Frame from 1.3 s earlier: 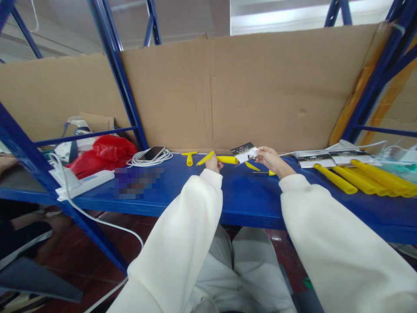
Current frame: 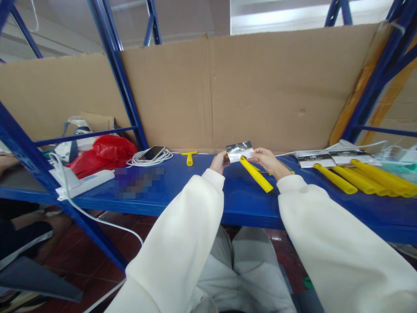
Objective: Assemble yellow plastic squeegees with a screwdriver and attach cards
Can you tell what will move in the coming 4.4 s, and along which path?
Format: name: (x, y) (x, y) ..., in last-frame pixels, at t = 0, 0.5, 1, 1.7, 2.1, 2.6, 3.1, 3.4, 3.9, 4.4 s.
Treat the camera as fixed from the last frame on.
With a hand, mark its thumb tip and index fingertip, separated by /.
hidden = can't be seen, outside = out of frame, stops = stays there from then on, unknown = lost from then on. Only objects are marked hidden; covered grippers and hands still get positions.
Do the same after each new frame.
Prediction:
yellow plastic squeegee: (251, 170) (253, 172) (257, 173) (265, 163) (325, 171) (334, 176) (342, 180) (344, 181) (334, 177) (334, 177)
black and white packaging card: (240, 151) (237, 157) (236, 161) (255, 141) (305, 140) (312, 157) stops
left hand: (230, 148)/(231, 152) (234, 157)/(234, 155) (231, 162)/(225, 150) (229, 159)/(221, 153) (231, 161)/(225, 154) (233, 163)/(228, 156) (222, 163)/(218, 156) (209, 162)/(201, 155) (205, 164)/(201, 161) (205, 165)/(202, 161)
right hand: (247, 154)/(254, 152) (249, 156)/(252, 154) (239, 170)/(242, 163) (258, 157)/(251, 149) (299, 152)/(300, 149) (319, 161)/(319, 161) (315, 161)/(314, 161) (313, 162)/(311, 161) (298, 161)/(292, 161) (280, 163)/(282, 172)

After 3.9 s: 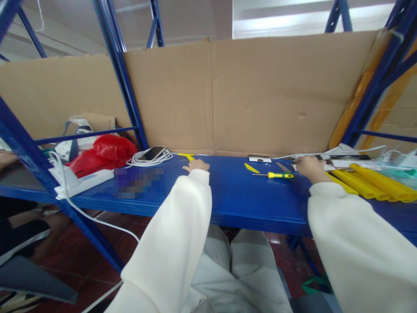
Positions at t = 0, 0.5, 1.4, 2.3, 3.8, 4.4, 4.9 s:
yellow plastic squeegee: (190, 160) (193, 160) (216, 168) (224, 167) (232, 165) stops
thin metal blade: (283, 167) (283, 167) (286, 168) (277, 154) (246, 157) stops
left hand: (204, 165)/(201, 162) (205, 166)/(202, 162) (215, 165)/(211, 165) (229, 171)/(230, 163) (236, 167)/(237, 163) stops
right hand: (297, 164)/(292, 163) (279, 166)/(282, 174) (291, 172)/(291, 176) (284, 157)/(282, 157) (252, 162)/(250, 164) stops

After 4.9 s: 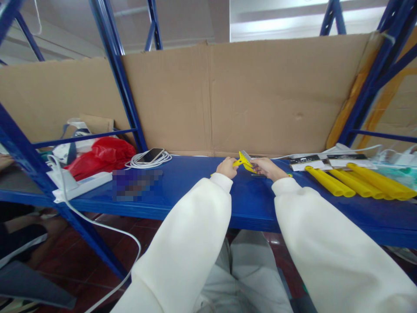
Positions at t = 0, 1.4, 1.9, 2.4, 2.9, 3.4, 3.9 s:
right hand: (248, 162)/(249, 163) (243, 163)/(247, 163) (244, 159)/(246, 161) (242, 165)/(246, 164) (243, 172)/(249, 169) (243, 169)/(249, 167) (244, 163)/(247, 165)

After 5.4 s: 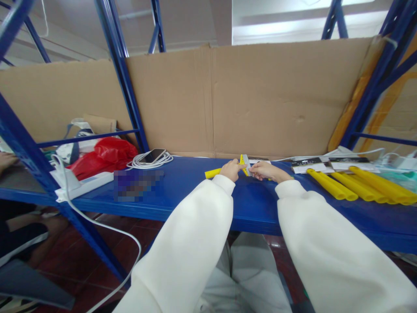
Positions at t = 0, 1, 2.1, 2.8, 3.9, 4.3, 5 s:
thin metal blade: (247, 164) (248, 165) (251, 165) (256, 163) (253, 156) (249, 158) (249, 158)
left hand: (237, 170)/(247, 166) (238, 171)/(247, 166) (240, 170)/(249, 166) (241, 168)/(255, 163) (237, 165)/(244, 156) (237, 165)/(245, 154) (238, 166)/(247, 154)
right hand: (247, 171)/(252, 174) (245, 172)/(252, 175) (246, 166)/(250, 167) (247, 154)/(254, 160) (249, 157)/(256, 161) (245, 158)/(253, 163) (246, 160)/(253, 163)

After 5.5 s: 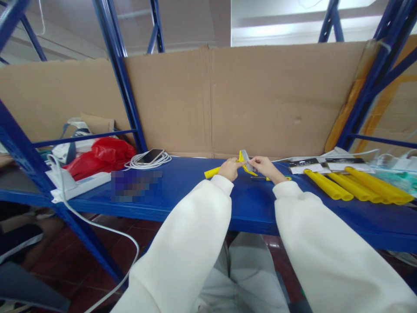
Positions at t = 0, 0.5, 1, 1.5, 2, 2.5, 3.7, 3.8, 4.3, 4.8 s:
small yellow clamp plate: (250, 171) (252, 167) (254, 163) (256, 159) (264, 160) (253, 156) (247, 163) stops
left hand: (235, 167)/(246, 162) (236, 169)/(245, 163) (234, 169)/(244, 161) (236, 169)/(243, 163) (236, 169)/(244, 162) (236, 170)/(242, 154) stops
right hand: (245, 159)/(250, 165) (248, 175)/(250, 174) (253, 175)/(253, 172) (257, 160)/(257, 162) (264, 155)/(263, 155) (249, 152)/(255, 156) (242, 158)/(248, 163) (242, 158)/(248, 163) (244, 160)/(250, 161) (245, 159)/(252, 157)

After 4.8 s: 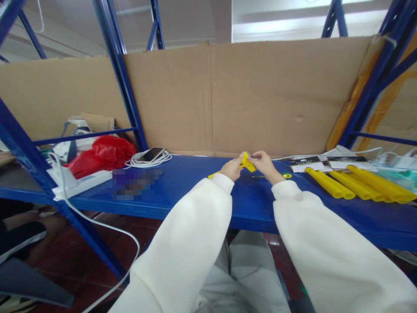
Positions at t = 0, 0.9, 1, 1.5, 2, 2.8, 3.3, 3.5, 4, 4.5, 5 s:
small yellow clamp plate: (248, 163) (247, 166) (247, 166) (247, 166) (247, 167) (247, 168) (247, 167) (247, 167) (247, 168) (247, 171) (249, 172)
tiny metal screw: hidden hidden hidden hidden hidden hidden hidden (270, 168) (269, 169) (258, 160) (249, 162)
left hand: (241, 169)/(245, 153) (238, 170)/(246, 164) (238, 170)/(246, 164) (238, 172)/(246, 165) (237, 171)/(245, 164) (238, 172)/(247, 166) (239, 172)/(247, 165) (238, 172)/(247, 165) (238, 173)/(247, 166) (241, 174)/(247, 169) (243, 174)/(249, 170)
right hand: (246, 157)/(253, 155) (269, 170)/(263, 167) (269, 170)/(264, 168) (269, 170)/(265, 169) (269, 168)/(263, 167) (269, 171)/(267, 171) (268, 172)/(271, 169) (267, 171)/(270, 169) (269, 170)/(268, 170) (259, 158)/(255, 160) (250, 163)/(247, 165)

